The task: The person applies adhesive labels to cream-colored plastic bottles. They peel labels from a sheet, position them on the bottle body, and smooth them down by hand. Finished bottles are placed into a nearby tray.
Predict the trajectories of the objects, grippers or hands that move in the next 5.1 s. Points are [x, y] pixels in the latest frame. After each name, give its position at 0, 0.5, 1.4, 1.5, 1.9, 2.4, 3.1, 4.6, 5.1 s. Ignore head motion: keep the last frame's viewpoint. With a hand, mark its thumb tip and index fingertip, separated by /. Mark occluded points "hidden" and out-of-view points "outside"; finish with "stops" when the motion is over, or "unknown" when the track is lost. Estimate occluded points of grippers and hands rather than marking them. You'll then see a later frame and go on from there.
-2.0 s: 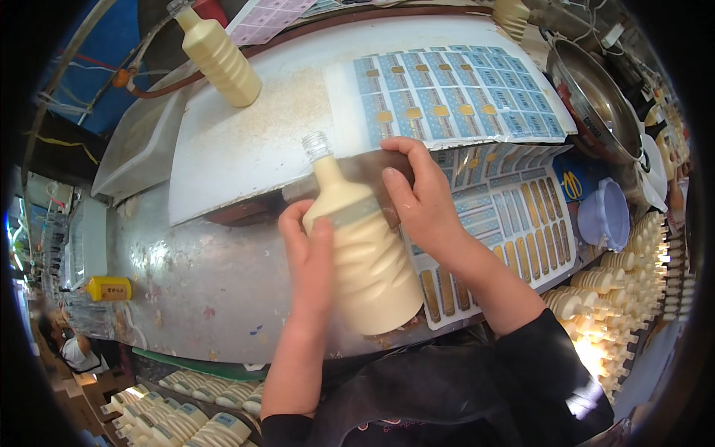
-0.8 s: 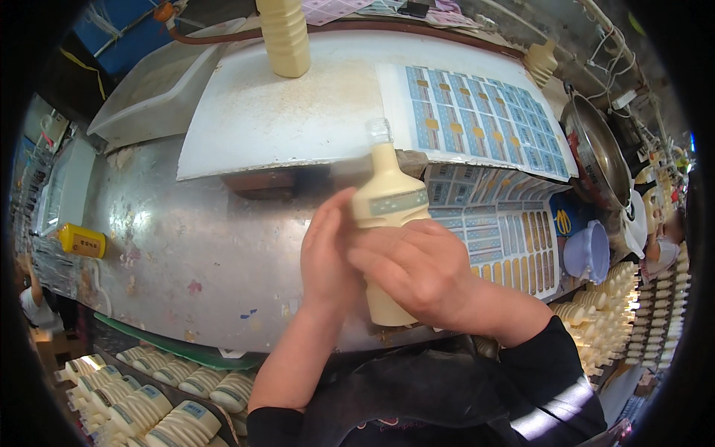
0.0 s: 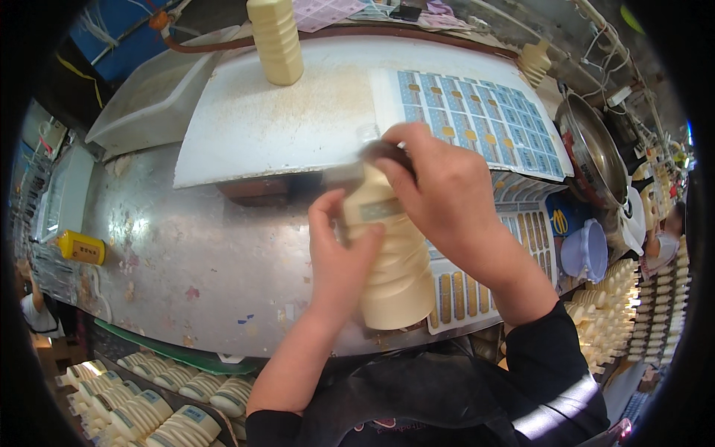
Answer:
cream ribbed bottle: [389, 248] [394, 243] [393, 249] [384, 253] [421, 222] [404, 248] [392, 246] [390, 254] [391, 246]
dark brown scraper card: [387, 154] [407, 155] [393, 151] [378, 151] [400, 156] [422, 161] hidden [450, 342] [438, 337]
blue barcode label: [526, 158] [526, 158] [526, 158] [526, 158] [526, 158] [526, 158] [526, 158] [414, 297] [387, 294]
left hand: [376, 225]/[343, 196] [349, 202]/[350, 195] [337, 215]/[355, 197] [347, 225]/[352, 204] [390, 251]/[350, 208] [395, 268]/[338, 207] [372, 276]/[323, 230] [377, 318]/[316, 264] [375, 286]/[340, 251]
right hand: [389, 162]/[392, 143] [417, 153]/[420, 132] [410, 162]/[410, 128] [391, 164]/[390, 135] [329, 176]/[330, 164] [434, 168]/[438, 136] [519, 177]/[519, 164] [427, 307]/[426, 298] [426, 310]/[419, 304]

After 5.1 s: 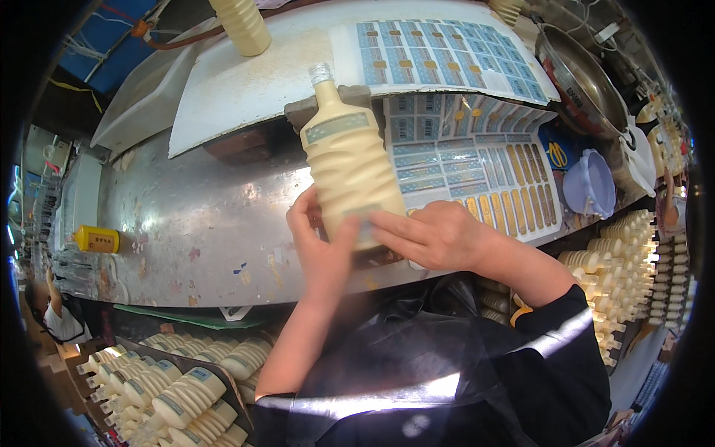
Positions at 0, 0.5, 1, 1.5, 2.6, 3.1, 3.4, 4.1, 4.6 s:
dark brown scraper card: [418, 265] [413, 266] [414, 266] [415, 268] [414, 268] [423, 238] [373, 203] [404, 197] [390, 209]
left hand: [351, 218]/[315, 188] [352, 226]/[315, 190] [346, 224]/[316, 192] [348, 231]/[321, 194] [360, 234]/[323, 196] [361, 234]/[320, 194] [363, 233]/[319, 193] [341, 220]/[316, 194] [352, 229]/[322, 195]
right hand: [404, 238]/[393, 229] [377, 225]/[402, 181] [381, 220]/[403, 180] [378, 226]/[396, 178] [377, 223]/[396, 179] [401, 200]/[402, 175] [386, 211]/[381, 180] [411, 202]/[416, 172] [404, 223]/[396, 203]

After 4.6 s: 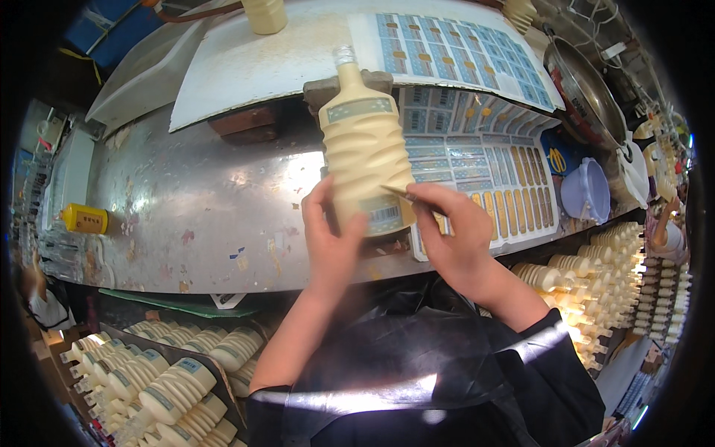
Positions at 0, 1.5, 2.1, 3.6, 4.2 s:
dark brown scraper card: [407, 197] [439, 270] [424, 268] stops
left hand: [362, 216]/[332, 179] [380, 227]/[333, 181] [375, 231]/[319, 182] [362, 220]/[327, 172] [360, 226]/[327, 173]
right hand: [419, 212]/[415, 190] [421, 213]/[413, 211] [407, 219]/[406, 197] [400, 222]/[404, 198] [400, 223]/[405, 197]

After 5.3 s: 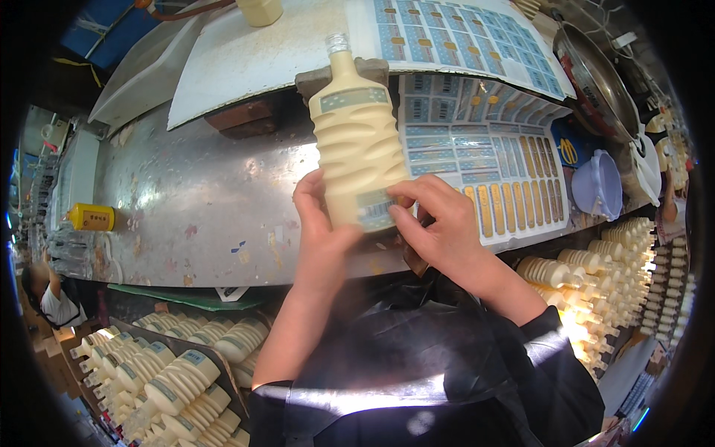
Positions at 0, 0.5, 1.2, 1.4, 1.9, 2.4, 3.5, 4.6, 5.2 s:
cream ribbed bottle: [361, 149] [359, 148] [361, 148] [361, 148] [361, 148] [361, 148] [349, 157] stops
dark brown scraper card: [414, 257] [419, 249] [410, 271] [424, 288] [582, 216] [647, 167] [530, 151] [527, 129] [532, 140]
blue barcode label: [375, 209] [375, 208] [372, 220] [385, 239] hidden hidden hidden hidden hidden
left hand: [360, 228]/[324, 166] [359, 226]/[321, 166] [348, 231]/[344, 201] [366, 240]/[372, 223] [420, 223]/[428, 212] [352, 210]/[353, 179] [351, 227]/[314, 183] [340, 225]/[311, 188] [342, 223]/[309, 188]
right hand: [398, 210]/[396, 193] [399, 206]/[397, 193] [395, 235]/[393, 230] [403, 253]/[400, 246] [449, 250]/[449, 229] [658, 145]/[661, 137] [529, 109]/[527, 105] [517, 83]/[516, 84] [521, 95]/[520, 97]

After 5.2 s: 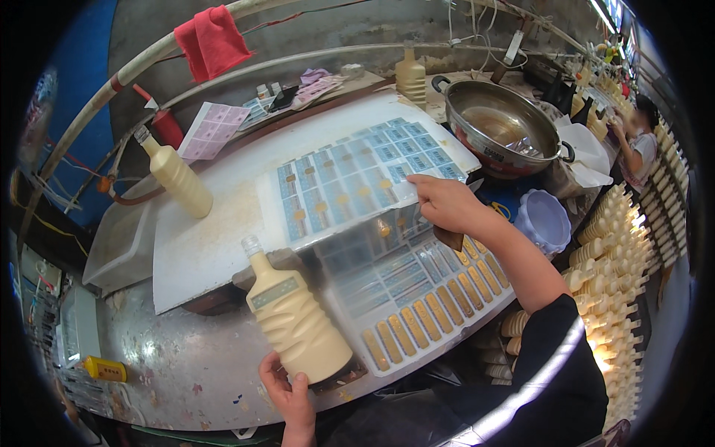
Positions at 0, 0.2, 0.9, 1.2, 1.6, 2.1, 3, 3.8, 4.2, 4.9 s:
cream ribbed bottle: [296, 321] [296, 322] [298, 317] [300, 316] [302, 310] [301, 310] [301, 309] [292, 321] [286, 328] [276, 325]
dark brown scraper card: [449, 236] [453, 251] [420, 338] [416, 340] [397, 362] [388, 370] [374, 382] [432, 216] [448, 238] [498, 207]
blue barcode label: [400, 172] [400, 172] [366, 326] [360, 331] [331, 344] [317, 358] [321, 354] [310, 360] [304, 369] [291, 366]
white backing paper scrap: [404, 193] [404, 193] hidden hidden hidden hidden hidden hidden [415, 182] [458, 172]
left hand: [302, 374]/[273, 351] [306, 374]/[273, 351] [311, 366]/[269, 342] [309, 364]/[272, 339] [301, 367]/[278, 344] [286, 363]/[278, 346] [307, 362]/[277, 343] [279, 369]/[268, 348] [276, 370]/[269, 351] [273, 367]/[270, 346]
right hand: [424, 201]/[426, 202] [429, 218]/[427, 216] [372, 332]/[365, 328] [362, 336]/[363, 338] [344, 346]/[338, 341] [356, 360]/[334, 359] [334, 354]/[340, 316] [421, 179]/[411, 176] [428, 201]/[425, 197] [474, 176]/[464, 179]

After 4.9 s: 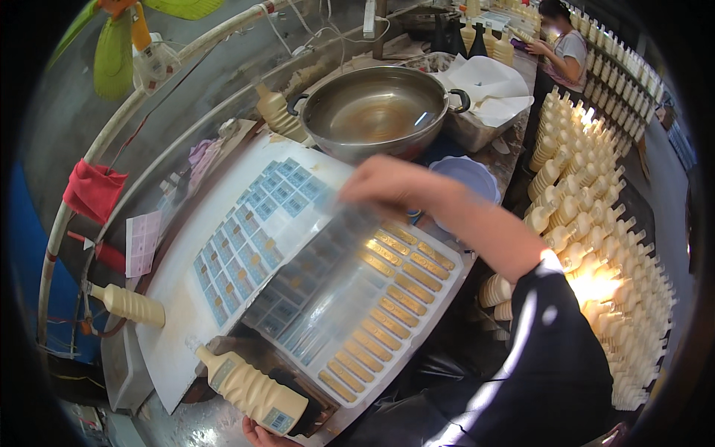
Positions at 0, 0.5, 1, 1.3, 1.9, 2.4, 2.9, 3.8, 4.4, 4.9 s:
cream ribbed bottle: [252, 391] [258, 390] [261, 394] [261, 379] stops
dark brown scraper card: [390, 212] [517, 127] [514, 127] [478, 190] [346, 404] [343, 412] stops
blue barcode label: [278, 420] [284, 419] [287, 420] [292, 407] stops
white backing paper scrap: [327, 201] [498, 107] [493, 110] hidden hidden hidden hidden hidden hidden hidden
left hand: [260, 427]/[255, 409] [264, 427]/[252, 415] [262, 433]/[253, 417] [266, 426]/[256, 411] [280, 418]/[256, 406] [283, 415]/[258, 406] [284, 415]/[258, 405] [287, 415]/[255, 404] [292, 414]/[255, 404] [293, 413]/[256, 404]
right hand: [345, 197]/[343, 201] [510, 94]/[502, 82] [505, 93]/[506, 93] [428, 149]/[440, 157] [292, 399]/[288, 368] [294, 406]/[292, 375] stops

